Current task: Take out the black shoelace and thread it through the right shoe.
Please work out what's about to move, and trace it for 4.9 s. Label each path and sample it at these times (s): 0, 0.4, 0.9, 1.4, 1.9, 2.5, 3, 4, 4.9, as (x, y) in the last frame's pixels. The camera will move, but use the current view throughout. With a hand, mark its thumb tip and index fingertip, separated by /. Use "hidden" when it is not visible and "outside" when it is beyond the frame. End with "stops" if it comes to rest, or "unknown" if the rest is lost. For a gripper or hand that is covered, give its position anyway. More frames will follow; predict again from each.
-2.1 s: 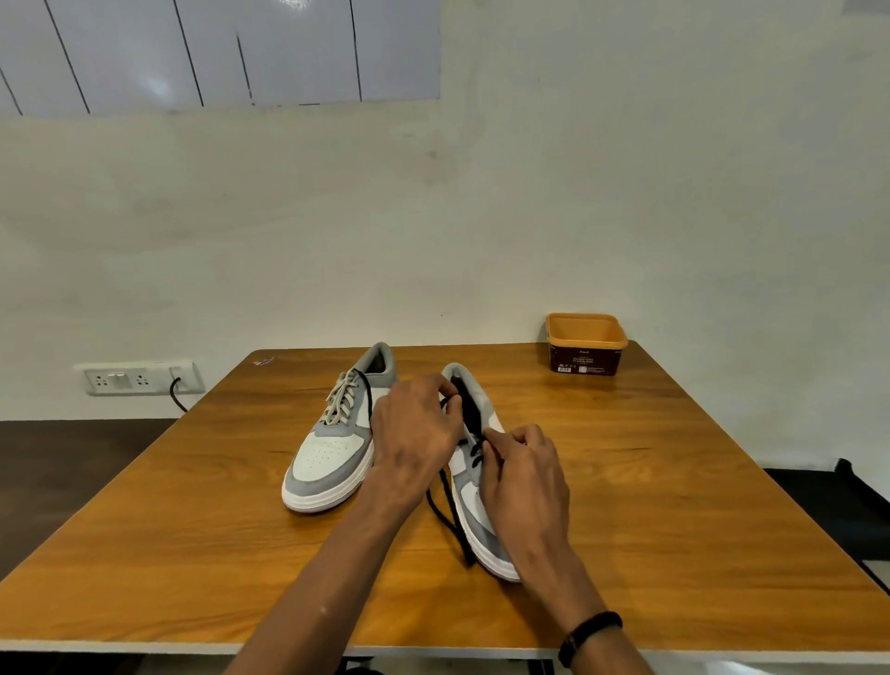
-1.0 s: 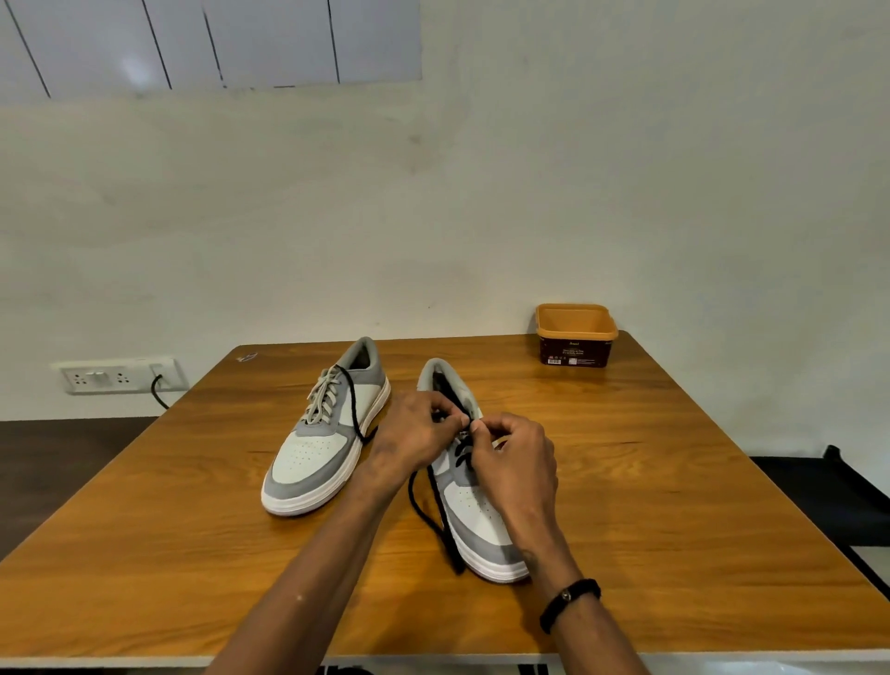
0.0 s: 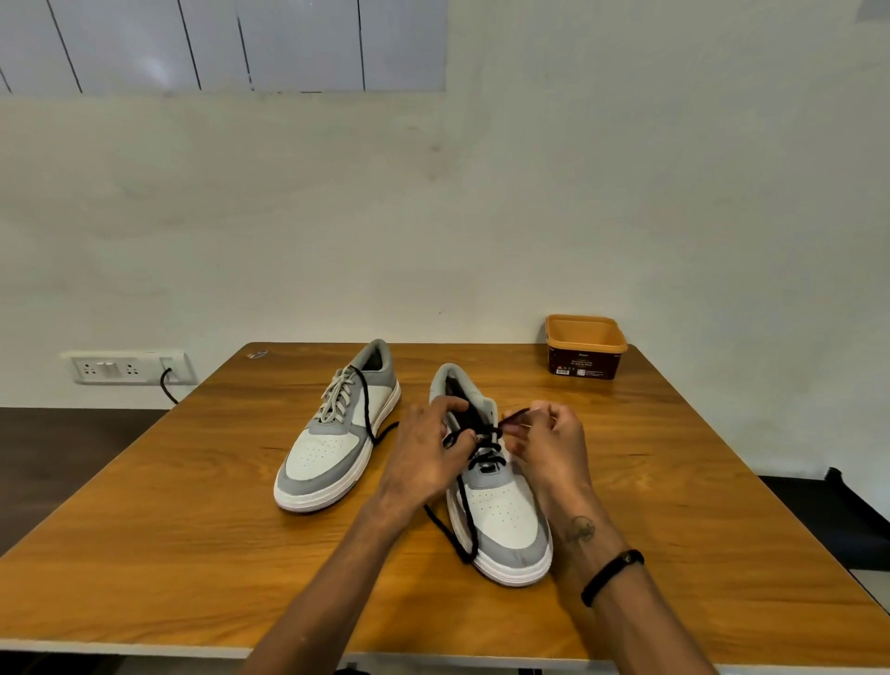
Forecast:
black shoelace: (485, 448) (482, 446) (490, 446) (474, 452) (471, 452) (471, 448) (472, 451) (490, 455) (500, 464)
grey and white sneaker: (491, 482) (477, 487) (470, 488) stops
left hand: (471, 432)/(465, 407) (464, 425)/(450, 397) (445, 476)/(448, 459) (394, 454)/(404, 472) (412, 448)/(421, 464) (348, 462)/(353, 476) (438, 463)/(422, 424) (479, 449)/(481, 433) (489, 456)/(489, 435)
right hand: (544, 403)/(531, 404) (549, 395)/(550, 391) (542, 412)/(529, 409) (557, 435)/(551, 438) (497, 439)/(504, 459) (581, 426)/(575, 452) (569, 382)/(541, 408) (495, 395)/(481, 369) (492, 395)/(470, 374)

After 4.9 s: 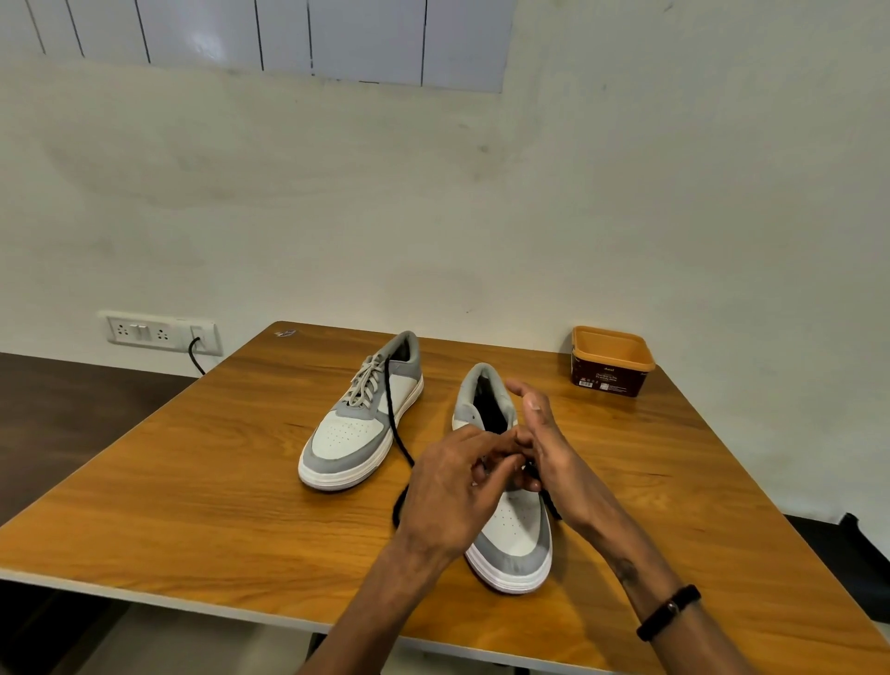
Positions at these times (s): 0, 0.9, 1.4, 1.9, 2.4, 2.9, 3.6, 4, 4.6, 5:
black shoelace: (528, 466) (495, 451) (477, 438) (488, 453) (486, 445) (489, 443) (493, 446) (492, 444) (497, 449) (507, 436)
left hand: (518, 457)/(519, 437) (481, 426)/(467, 404) (483, 425)/(464, 405) (471, 418)/(469, 409) (425, 394)/(431, 395) (302, 362)/(309, 355) (445, 403)/(440, 417) (374, 382)/(375, 395) (466, 433)/(461, 417) (498, 430)/(520, 406)
right hand: (531, 397)/(505, 375) (501, 422)/(498, 415) (493, 415)/(489, 416) (483, 416)/(478, 415) (478, 437)/(500, 416) (472, 461)/(501, 417) (472, 465)/(504, 415) (475, 462)/(507, 416) (475, 477)/(505, 413) (496, 467)/(500, 441)

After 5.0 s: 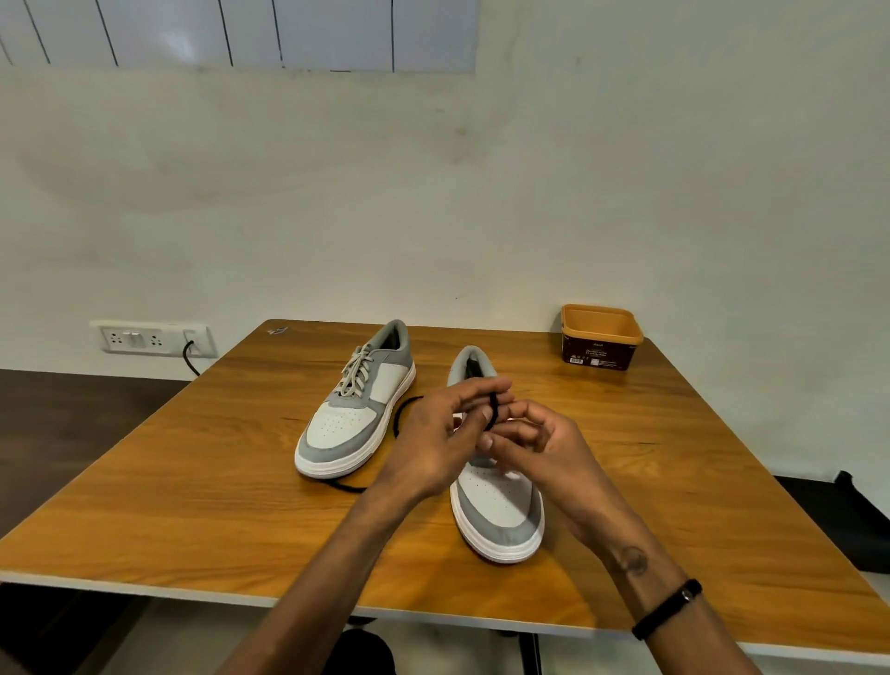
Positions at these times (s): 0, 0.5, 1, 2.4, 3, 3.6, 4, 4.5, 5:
black shoelace: (492, 413) (486, 420) (493, 420) (487, 425) (484, 429) (489, 431) stops
left hand: (483, 408)/(504, 384) (416, 399)/(418, 398) (500, 413)/(498, 372) (475, 407)/(475, 395) (475, 384)/(473, 383) (491, 395)/(491, 392) (489, 389)/(481, 396) (489, 390)/(480, 393) (492, 395)/(487, 399)
right hand: (482, 443)/(487, 419) (552, 406)/(548, 400) (518, 398)/(514, 385) (520, 404)/(508, 391) (494, 416)/(498, 374) (486, 424)/(506, 390) (486, 427)/(503, 387) (514, 415)/(499, 392) (512, 407)/(500, 392)

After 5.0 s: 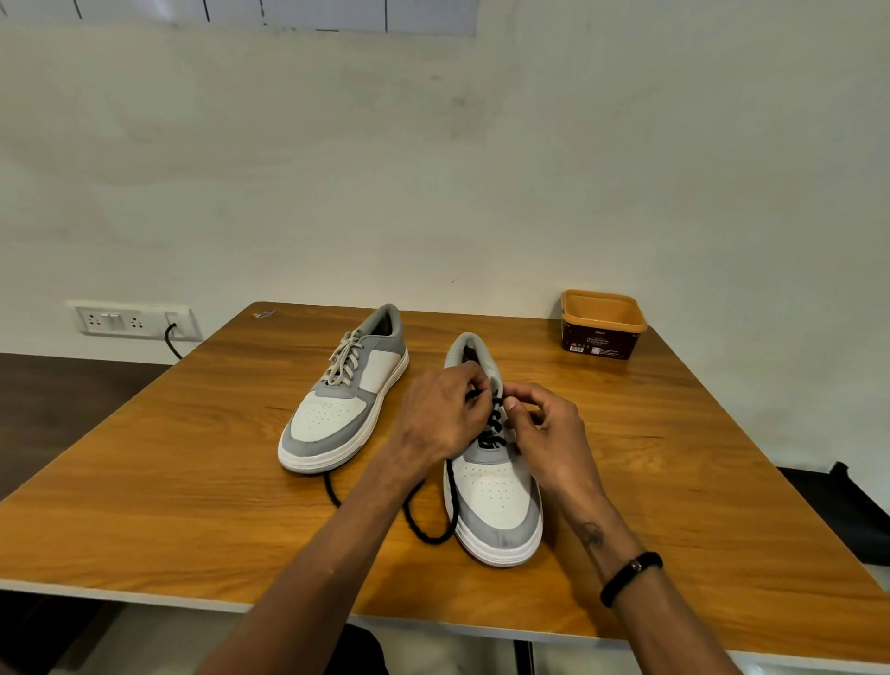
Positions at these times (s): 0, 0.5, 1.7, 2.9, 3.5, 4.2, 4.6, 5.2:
black shoelace: (492, 425) (491, 425) (475, 431) (479, 425) (480, 424) (480, 424) (480, 424) (477, 413)
grey and white sneaker: (489, 457) (488, 456) (480, 468) (480, 468) (472, 463) (471, 459) (480, 454) (480, 454)
left hand: (490, 386)/(485, 390) (491, 382)/(486, 381) (435, 422)/(442, 421) (405, 398)/(413, 395) (475, 404)/(468, 398) (502, 387)/(494, 386) (457, 385)/(458, 375) (382, 344)/(395, 358)
right hand: (511, 399)/(498, 383) (507, 396)/(498, 388) (500, 408)/(494, 405) (598, 410)/(629, 392) (436, 482)/(517, 409) (438, 482)/(505, 427) (519, 394)/(519, 380) (622, 381)/(623, 378)

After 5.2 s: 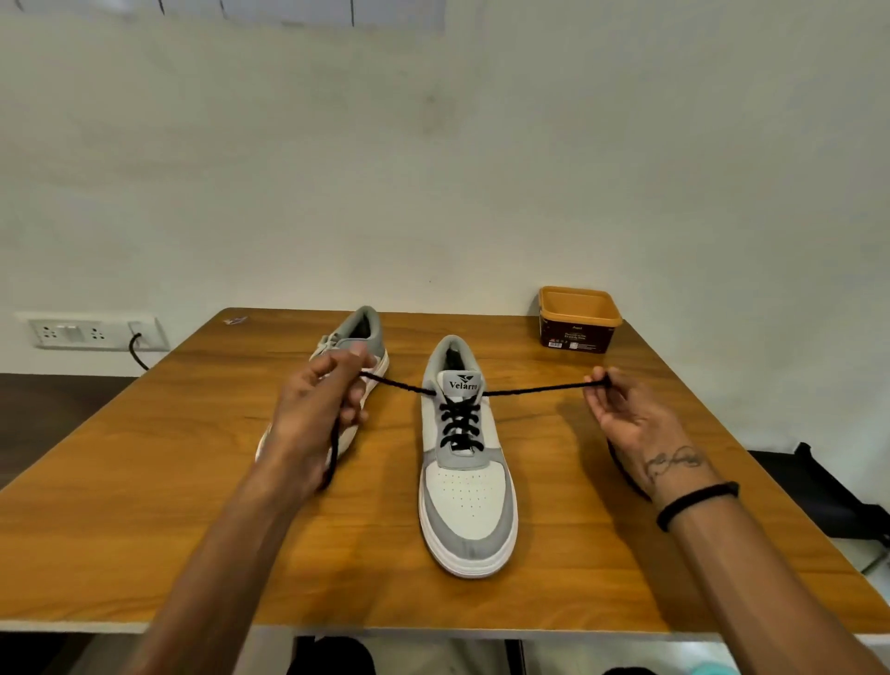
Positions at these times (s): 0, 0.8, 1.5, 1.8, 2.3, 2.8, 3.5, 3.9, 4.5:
black shoelace: (460, 415) (464, 408) (460, 419) (461, 415) (460, 411) (459, 419) (468, 401) stops
left hand: (362, 350)/(376, 364) (451, 78)/(450, 108) (455, 239)/(459, 330) (468, 280)/(471, 339) (393, 328)/(409, 329) (276, 364)/(261, 362) (427, 391)/(436, 398) (421, 372)/(428, 370) (395, 377)/(406, 381)
right hand: (600, 376)/(601, 373) (515, 142)/(503, 125) (491, 290)/(472, 290) (511, 306)/(490, 307) (493, 358)/(498, 343) (585, 406)/(597, 384) (496, 398)/(493, 390) (522, 391)/(518, 381) (546, 391)/(545, 386)

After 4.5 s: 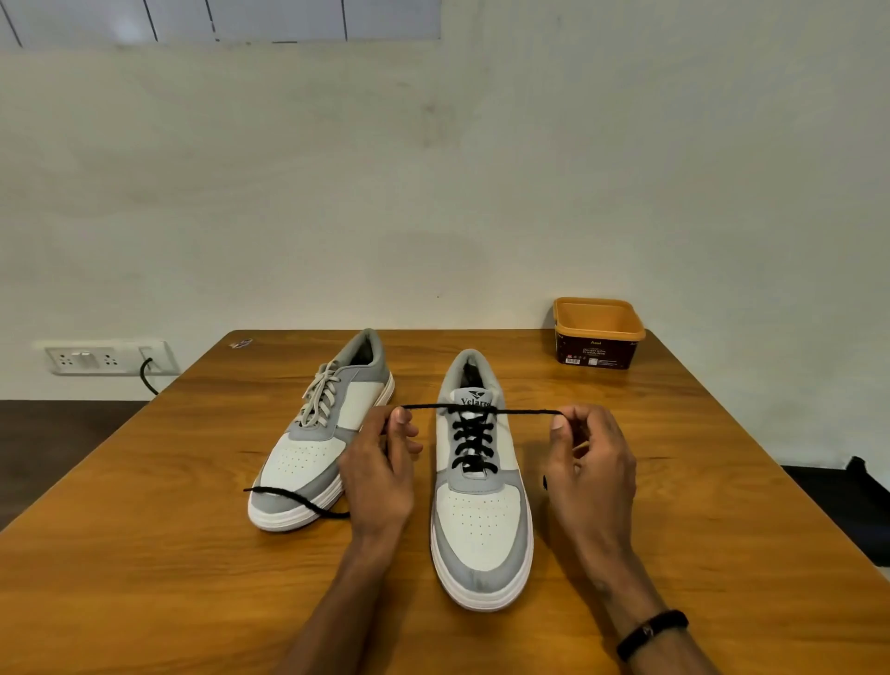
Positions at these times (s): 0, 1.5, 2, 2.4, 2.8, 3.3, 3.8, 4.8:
left hand: (393, 410)/(406, 413) (484, 369)/(494, 359) (498, 364)/(504, 358) (500, 372)/(499, 368) (473, 357)/(474, 345) (459, 348)/(460, 343) (460, 375)/(476, 370) (397, 395)/(409, 395)
right hand: (561, 421)/(559, 415) (503, 368)/(498, 369) (495, 377)/(498, 373) (496, 387)/(485, 377) (492, 386)/(483, 371) (468, 407)/(465, 397) (477, 405)/(481, 381) (555, 435)/(555, 437)

